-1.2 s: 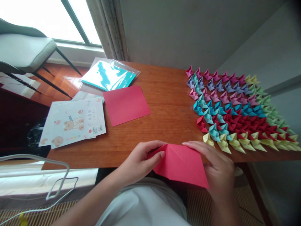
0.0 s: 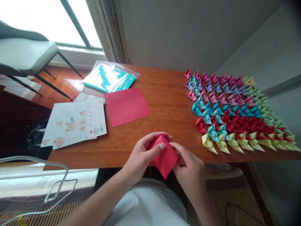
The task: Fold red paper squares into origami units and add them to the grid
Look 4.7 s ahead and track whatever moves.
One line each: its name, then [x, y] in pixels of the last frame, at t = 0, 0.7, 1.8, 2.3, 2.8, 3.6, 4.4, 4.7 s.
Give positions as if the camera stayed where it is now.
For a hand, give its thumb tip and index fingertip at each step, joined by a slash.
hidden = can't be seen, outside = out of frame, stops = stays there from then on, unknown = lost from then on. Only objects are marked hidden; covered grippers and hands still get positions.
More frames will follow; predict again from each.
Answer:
red folded origami paper: [165, 157] [163, 153] [166, 156] [169, 153] [165, 151] [170, 158] [165, 151] [167, 152]
left hand: [166, 143]/[168, 136] [170, 149]/[165, 138] [172, 156]/[173, 155] [171, 151]/[164, 155] [166, 149]/[163, 151] [170, 149]/[161, 158] [162, 140]/[162, 145] [165, 141]/[166, 146]
right hand: [170, 153]/[168, 145] [171, 150]/[170, 147] [175, 149]/[175, 152] [175, 142]/[173, 144] [170, 144]/[167, 146] [171, 137]/[172, 143] [173, 145]/[173, 150] [168, 149]/[170, 144]

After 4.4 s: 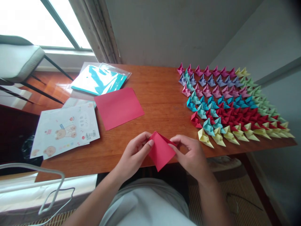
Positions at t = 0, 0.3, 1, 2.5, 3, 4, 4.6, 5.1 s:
red folded origami paper: [160, 151] [162, 151] [156, 142] [158, 152] [157, 142] [159, 140] [160, 141] [159, 142]
left hand: [156, 141]/[157, 145] [159, 142]/[161, 146] [154, 135]/[156, 139] [155, 141]/[157, 146] [150, 135]/[148, 139] [160, 150]/[159, 136] [158, 150]/[160, 135] [155, 147]/[158, 138]
right hand: [168, 145]/[169, 149] [164, 149]/[165, 144] [166, 149]/[160, 143] [161, 139]/[163, 147] [163, 136]/[163, 140] [169, 140]/[164, 134] [170, 140]/[165, 135] [169, 143]/[161, 142]

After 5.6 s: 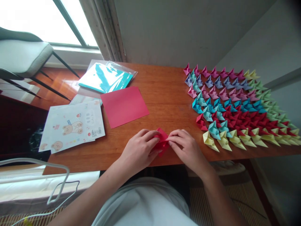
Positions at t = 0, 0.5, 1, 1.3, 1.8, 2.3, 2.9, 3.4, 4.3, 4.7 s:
left hand: [161, 148]/[162, 141] [160, 141]/[161, 141] [151, 140]/[151, 141] [147, 139]/[147, 143] [155, 136]/[157, 131] [154, 135]/[157, 131] [156, 142]/[160, 137] [164, 154]/[165, 138] unknown
right hand: [170, 141]/[165, 143] [171, 143]/[168, 143] [171, 139]/[169, 141] [171, 139]/[170, 141] [166, 136]/[170, 142] [164, 134]/[171, 142] [164, 134]/[172, 141] [168, 133]/[169, 136] [176, 151]/[171, 139] [173, 151]/[168, 140]

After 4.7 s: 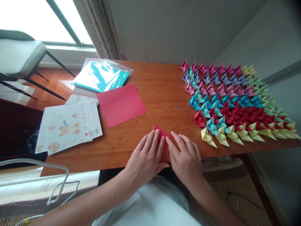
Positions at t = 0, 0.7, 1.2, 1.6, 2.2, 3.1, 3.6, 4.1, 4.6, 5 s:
red folded origami paper: [161, 136] [159, 140] [160, 139] [161, 133] [163, 151] [160, 140] [157, 139] [157, 135] stops
left hand: [170, 165]/[165, 138] [147, 164]/[146, 142] [151, 141]/[155, 132] [153, 139]/[154, 124] [162, 148]/[164, 145] [150, 138]/[156, 137] [152, 144]/[154, 142] [151, 139]/[155, 137] [150, 135]/[156, 129] [150, 135]/[155, 129]
right hand: [171, 149]/[166, 138] [171, 147]/[167, 138] [169, 137]/[170, 132] [174, 138]/[172, 138] [171, 147]/[170, 137] [169, 142]/[164, 140] [166, 145]/[161, 142] [165, 142]/[161, 143] [164, 135]/[163, 138] [164, 135]/[164, 138]

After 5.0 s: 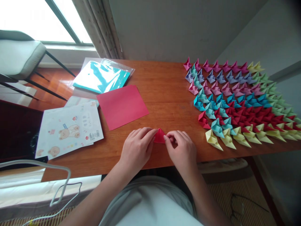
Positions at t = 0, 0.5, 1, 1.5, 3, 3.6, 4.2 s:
left hand: [153, 137]/[158, 131] [153, 137]/[158, 132] [159, 152]/[165, 140] [160, 152]/[165, 139] [171, 174]/[166, 142] [150, 164]/[145, 139] [157, 143]/[159, 128]
right hand: [167, 137]/[167, 140] [167, 136]/[167, 140] [166, 136]/[168, 140] [165, 136]/[167, 140] [173, 154]/[166, 142] [172, 152]/[167, 143] [171, 143]/[170, 143]

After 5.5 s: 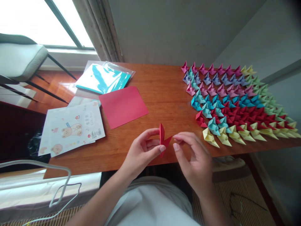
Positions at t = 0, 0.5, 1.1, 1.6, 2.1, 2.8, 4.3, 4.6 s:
red folded origami paper: [163, 140] [161, 136] [161, 137] [162, 140] [162, 144] [159, 140] [152, 148] [153, 148]
left hand: [166, 146]/[162, 133] [167, 145]/[163, 133] [166, 144]/[163, 133] [164, 143]/[162, 132] [162, 150]/[169, 139] [160, 144]/[164, 133] [157, 149]/[160, 139] [156, 148]/[161, 138]
right hand: [177, 145]/[174, 139] [169, 150]/[163, 139] [170, 151]/[163, 140] [172, 151]/[165, 137] [177, 148]/[168, 137] [163, 152]/[163, 138] [164, 158]/[159, 147] [162, 160]/[161, 147]

